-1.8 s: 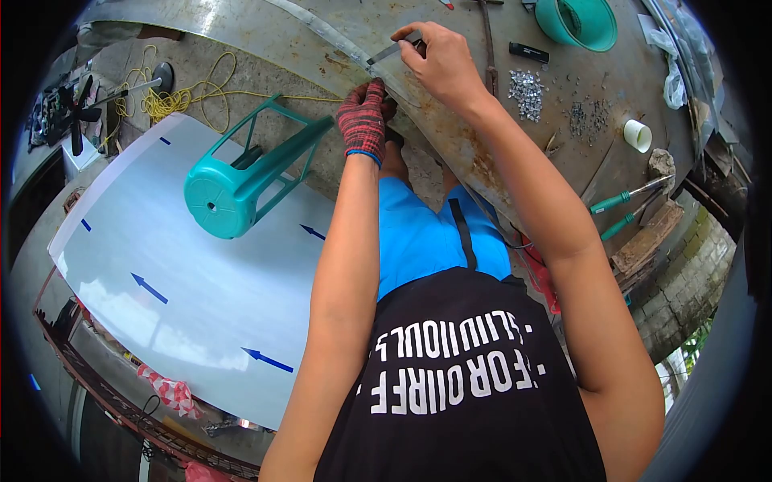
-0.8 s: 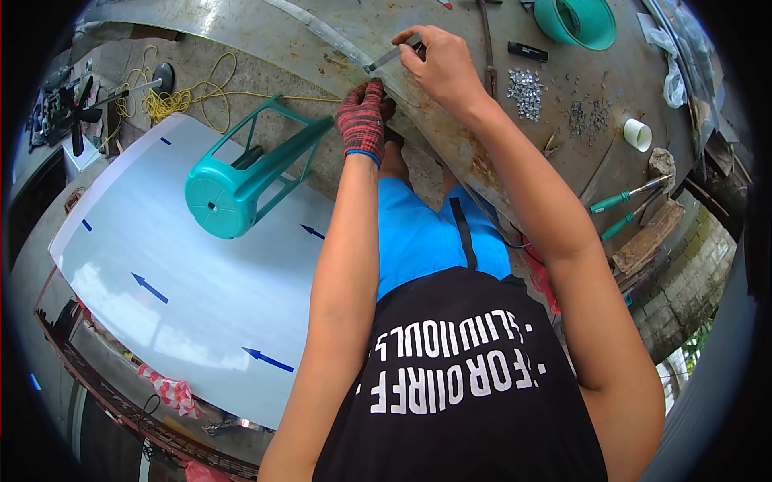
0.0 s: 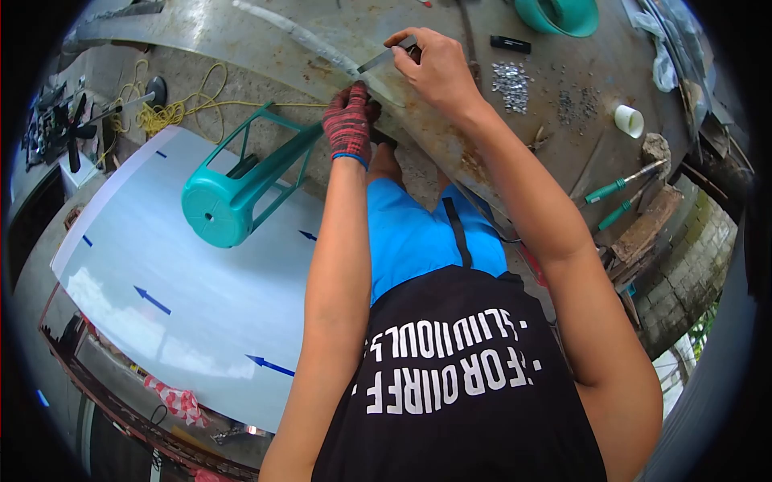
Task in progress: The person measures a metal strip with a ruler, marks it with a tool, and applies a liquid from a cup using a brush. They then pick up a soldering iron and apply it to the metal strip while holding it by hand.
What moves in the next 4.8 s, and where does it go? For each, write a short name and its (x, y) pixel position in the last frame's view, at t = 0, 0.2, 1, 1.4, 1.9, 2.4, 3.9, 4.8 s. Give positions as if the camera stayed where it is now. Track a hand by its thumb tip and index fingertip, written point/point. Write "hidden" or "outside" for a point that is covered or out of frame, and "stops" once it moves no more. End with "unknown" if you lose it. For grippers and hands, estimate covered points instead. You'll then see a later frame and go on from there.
thin flat metal applicator stick: (384, 57) (479, 51) (627, 146) (629, 134) (629, 134) hidden hidden hidden
soldering iron with green handle and thick shiny shaft: (621, 183) (621, 183) (621, 183) (624, 179) (628, 192) (572, 136) (432, 112) (435, 109)
right hand: (398, 53)/(394, 45) (510, 61)/(506, 51) (630, 168)/(642, 169) (609, 179)/(614, 192) (613, 193)/(613, 193) (570, 168)/(575, 156) (463, 140)/(462, 122) (468, 140)/(464, 116)

